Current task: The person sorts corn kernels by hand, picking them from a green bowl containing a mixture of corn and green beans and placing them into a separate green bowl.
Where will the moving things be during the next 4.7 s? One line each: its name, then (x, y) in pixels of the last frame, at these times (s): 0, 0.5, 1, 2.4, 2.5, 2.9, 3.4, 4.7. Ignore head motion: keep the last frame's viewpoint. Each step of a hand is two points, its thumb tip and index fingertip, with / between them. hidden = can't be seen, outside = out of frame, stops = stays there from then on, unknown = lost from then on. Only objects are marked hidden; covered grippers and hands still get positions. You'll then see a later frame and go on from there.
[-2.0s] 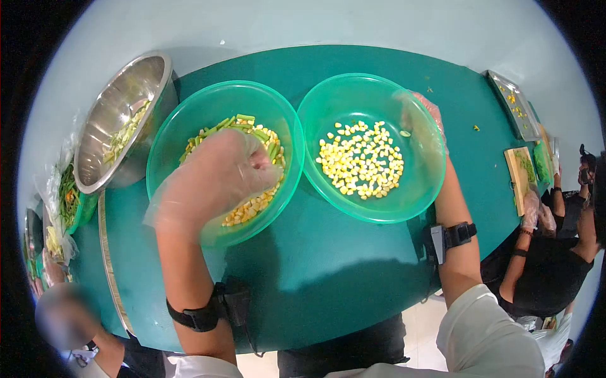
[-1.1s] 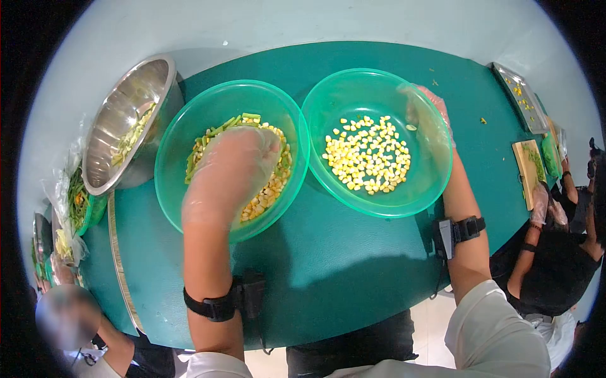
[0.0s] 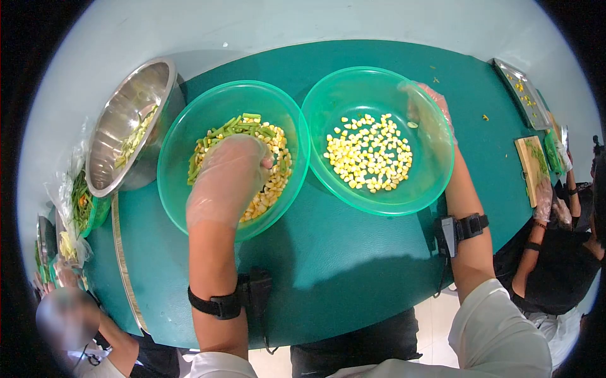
left hand: (261, 165)/(257, 160) (281, 140)/(272, 132) (311, 138)/(308, 129) (277, 147)/(272, 135) (297, 138)/(293, 126) (321, 136)/(326, 116) (295, 126)/(300, 112) (276, 151)/(270, 147)

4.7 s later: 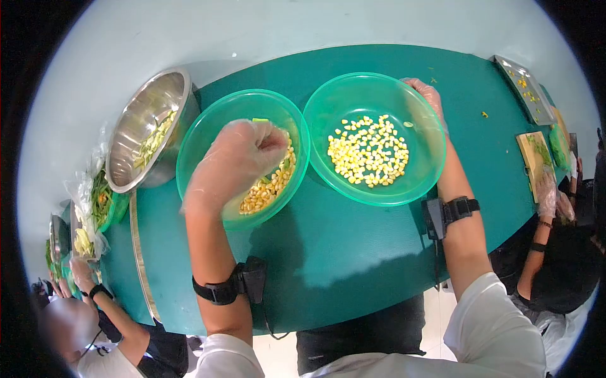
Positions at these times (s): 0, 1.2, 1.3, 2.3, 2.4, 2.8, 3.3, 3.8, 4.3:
left hand: (280, 151)/(276, 147) (263, 144)/(261, 133) (263, 145)/(262, 131) (238, 162)/(230, 151) (239, 164)/(229, 155) (243, 165)/(237, 157) (239, 161)/(236, 156) (254, 146)/(248, 142) (314, 136)/(309, 132)

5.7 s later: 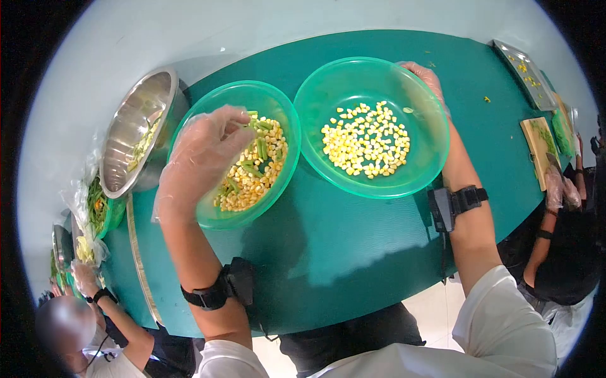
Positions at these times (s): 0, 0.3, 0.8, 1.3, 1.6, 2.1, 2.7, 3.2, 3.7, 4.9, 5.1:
left hand: (245, 134)/(240, 121) (239, 154)/(230, 149) (242, 154)/(235, 149) (281, 125)/(279, 113) (294, 132)/(292, 115) (301, 121)/(303, 102) (208, 160)/(207, 150) (209, 151)/(212, 146) (216, 156)/(214, 156) (253, 161)/(249, 154) (245, 145)/(239, 139)

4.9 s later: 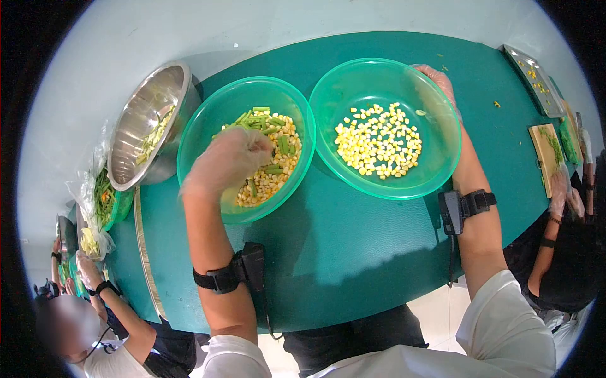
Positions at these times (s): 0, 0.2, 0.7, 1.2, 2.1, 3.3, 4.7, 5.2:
left hand: (266, 158)/(262, 151) (259, 142)/(253, 135) (270, 172)/(266, 162) (231, 124)/(223, 108) (269, 159)/(265, 148) (269, 160)/(260, 154) (262, 166)/(255, 162) (263, 146)/(254, 146)

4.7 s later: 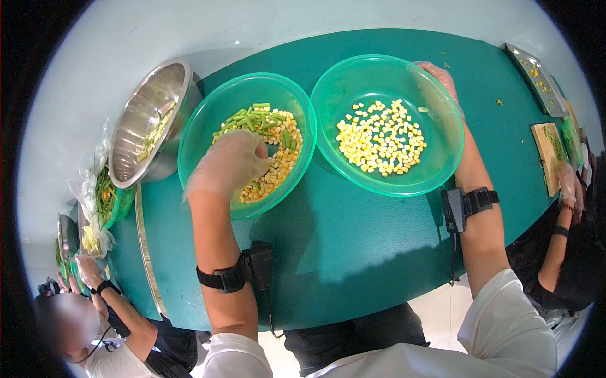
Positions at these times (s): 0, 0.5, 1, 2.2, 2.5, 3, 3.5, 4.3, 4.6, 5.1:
left hand: (263, 163)/(256, 159) (264, 143)/(255, 143) (270, 157)/(262, 144) (269, 160)/(261, 161) (266, 154)/(253, 155) (278, 142)/(270, 132) (280, 160)/(268, 154) (279, 134)/(278, 119) (279, 162)/(273, 152) (276, 161)/(270, 156)

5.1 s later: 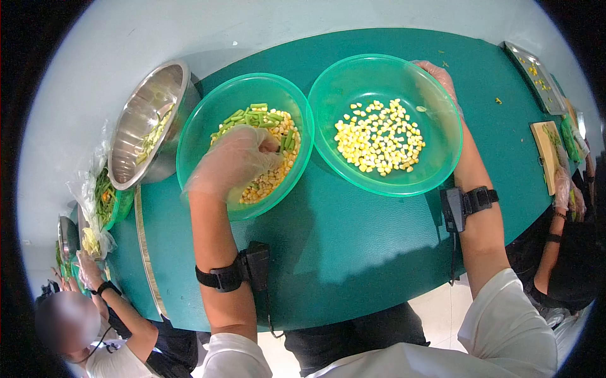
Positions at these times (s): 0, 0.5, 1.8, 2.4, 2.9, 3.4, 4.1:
left hand: (274, 162)/(268, 157) (283, 166)/(271, 164) (273, 141)/(267, 132) (260, 148)/(257, 136) (273, 158)/(259, 181) (266, 146)/(249, 163) (245, 195)/(245, 192)

